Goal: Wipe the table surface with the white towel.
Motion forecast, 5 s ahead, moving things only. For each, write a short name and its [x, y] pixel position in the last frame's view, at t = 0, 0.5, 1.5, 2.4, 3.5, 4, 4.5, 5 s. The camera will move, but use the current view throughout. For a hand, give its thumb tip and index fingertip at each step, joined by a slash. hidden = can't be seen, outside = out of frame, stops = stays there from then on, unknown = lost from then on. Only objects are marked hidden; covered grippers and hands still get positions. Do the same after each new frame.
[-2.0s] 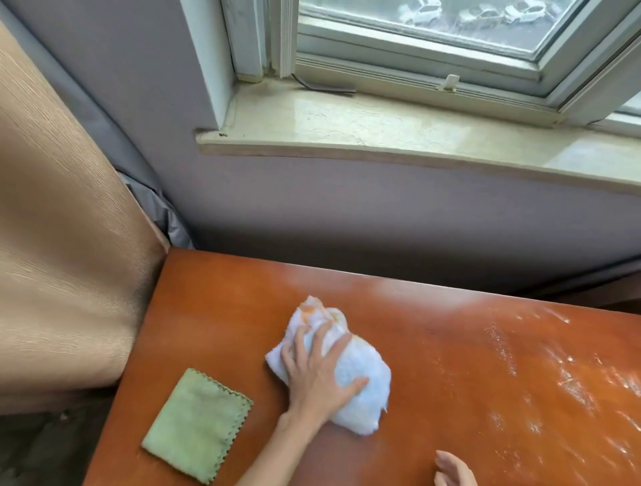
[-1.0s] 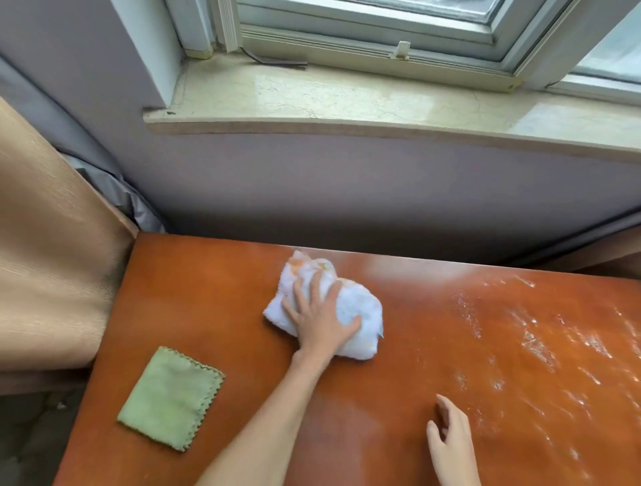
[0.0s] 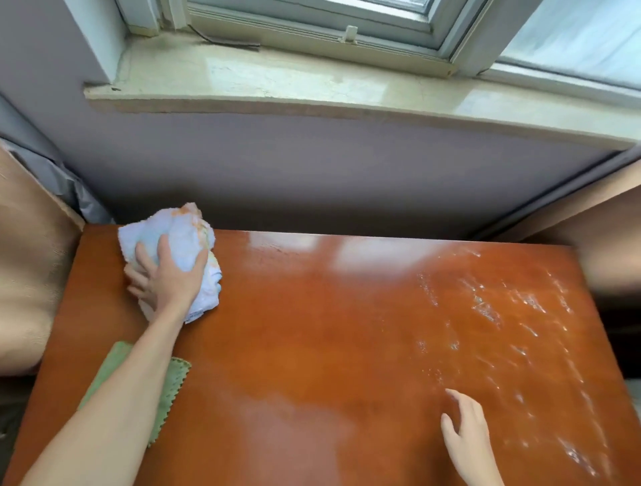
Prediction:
white towel with orange stain: [174, 261] [358, 295] [264, 276] [488, 349] [546, 324] [476, 268] [576, 295] [545, 282]
left hand: [204, 252]/[167, 239] [386, 306]/[363, 279] [289, 266]/[257, 249] [511, 379]/[501, 338] [567, 353]/[560, 314] [492, 268]/[475, 245] [584, 319]/[592, 292] [551, 299]/[560, 262]
right hand: [446, 420]/[444, 394] [476, 379]/[471, 354] [479, 376]/[473, 351] [557, 361]/[550, 343] [594, 351]/[596, 334] [597, 351]/[597, 336] [608, 361]/[608, 344] [611, 360]/[612, 347]

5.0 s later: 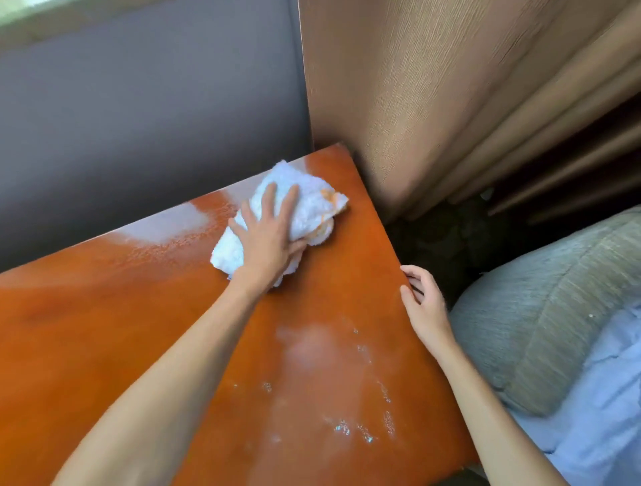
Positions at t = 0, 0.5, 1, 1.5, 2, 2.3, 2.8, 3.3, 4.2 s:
white towel with orange stain: [280, 222] [350, 283] [351, 362] [287, 260] [220, 341] [67, 401] [250, 336] [68, 399] [117, 382]
left hand: [301, 240]/[291, 186] [372, 312]/[375, 261] [370, 396]/[370, 345] [321, 264]/[286, 227] [247, 343]/[211, 313] [101, 390]/[46, 377] [275, 364]/[260, 316] [101, 404]/[62, 375] [142, 405]/[119, 359]
right hand: [402, 285]/[400, 268] [429, 323]/[419, 311] [430, 349]/[429, 334] [418, 362]/[430, 330] [321, 352]/[314, 324] [294, 356]/[284, 327] [298, 369]/[297, 339] [227, 379]/[224, 351] [166, 413]/[163, 387]

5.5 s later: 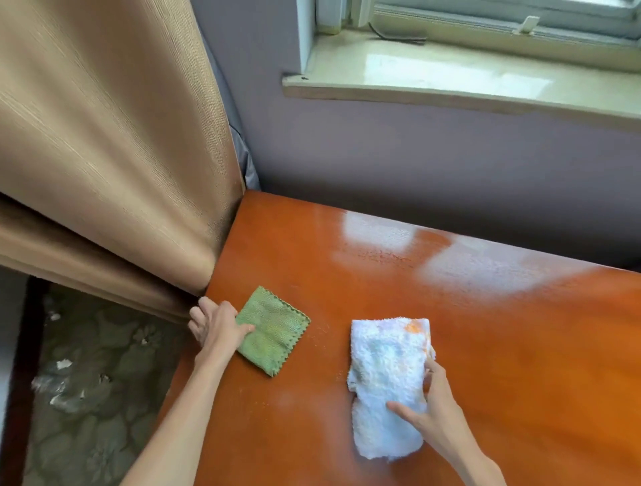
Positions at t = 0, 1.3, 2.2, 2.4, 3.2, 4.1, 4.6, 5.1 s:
white towel with orange stain: [390, 385] [390, 378] [263, 319] [332, 342] [214, 321] [336, 326] [193, 358] [345, 400]
folded green cloth: [268, 331] [280, 229] stops
left hand: [254, 325]/[233, 315] [440, 424]/[420, 362] [295, 333]/[289, 303] [360, 371]/[364, 334] [241, 325]/[228, 297] [356, 353]/[348, 302] [218, 356]/[189, 325] [386, 442]/[362, 377]
right hand: [384, 403]/[419, 355] [452, 384]/[444, 364] [412, 365]/[405, 352] [414, 361]/[408, 349] [421, 359]/[411, 346] [421, 367]/[415, 351] [400, 393]/[390, 377] [389, 418]/[385, 400]

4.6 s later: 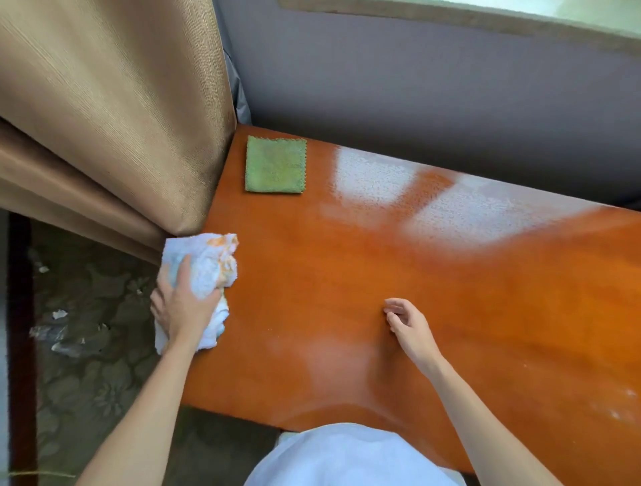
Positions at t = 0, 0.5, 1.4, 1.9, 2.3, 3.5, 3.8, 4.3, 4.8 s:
white towel with orange stain: [196, 289] [343, 324] [200, 356] [382, 346] [317, 309] [441, 351] [354, 337] [360, 401] [506, 377]
left hand: [221, 288]/[190, 258] [380, 356]/[359, 303] [230, 356]/[197, 330] [407, 383]/[402, 327] [334, 327]/[324, 285] [456, 377]/[457, 331] [370, 348]/[353, 310] [385, 416]/[353, 384] [524, 397]/[523, 352]
right hand: [394, 315]/[385, 303] [383, 337]/[380, 322] [393, 337]/[388, 322] [432, 358]/[429, 338] [455, 352]/[451, 344] [510, 383]/[501, 368] [512, 380]/[502, 369] [531, 397]/[526, 388] [568, 411]/[560, 402]

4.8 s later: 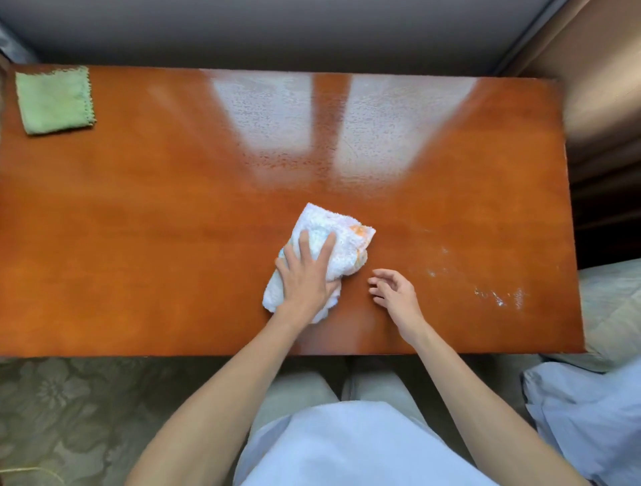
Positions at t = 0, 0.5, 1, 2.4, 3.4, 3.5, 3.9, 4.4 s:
white towel with orange stain: [317, 261] [239, 233] [333, 275] [392, 298] [377, 266] [407, 283] [470, 260] [397, 227]
left hand: [338, 276]/[329, 233] [260, 242]/[235, 209] [360, 284]/[330, 253] [415, 335]/[398, 284] [399, 279]/[376, 244] [431, 302]/[408, 267] [485, 276]/[478, 238] [404, 244]/[395, 203]
right hand: [380, 278]/[372, 272] [406, 279]/[397, 272] [415, 277]/[406, 268] [445, 291]/[436, 280] [534, 285]/[526, 273] [533, 285]/[525, 274] [535, 286]/[527, 276] [541, 282]/[532, 272]

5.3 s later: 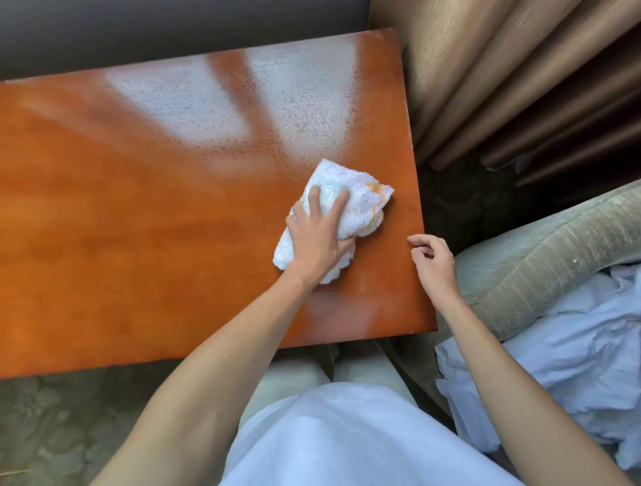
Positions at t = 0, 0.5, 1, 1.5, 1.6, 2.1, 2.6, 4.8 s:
white towel with orange stain: [332, 220] [302, 230] [384, 288] [395, 176] [397, 185] [375, 318] [222, 287] hidden
left hand: [351, 236]/[341, 192] [323, 245]/[304, 203] [402, 321]/[406, 277] [405, 202]/[417, 163] [406, 215]/[419, 177] [369, 359]/[395, 336] [232, 334]/[242, 287] unknown
right hand: [416, 249]/[407, 237] [418, 252]/[410, 240] [437, 267]/[436, 258] [445, 265]/[437, 260] [447, 268]/[438, 262] [440, 271]/[438, 265] [365, 251]/[376, 230] unknown

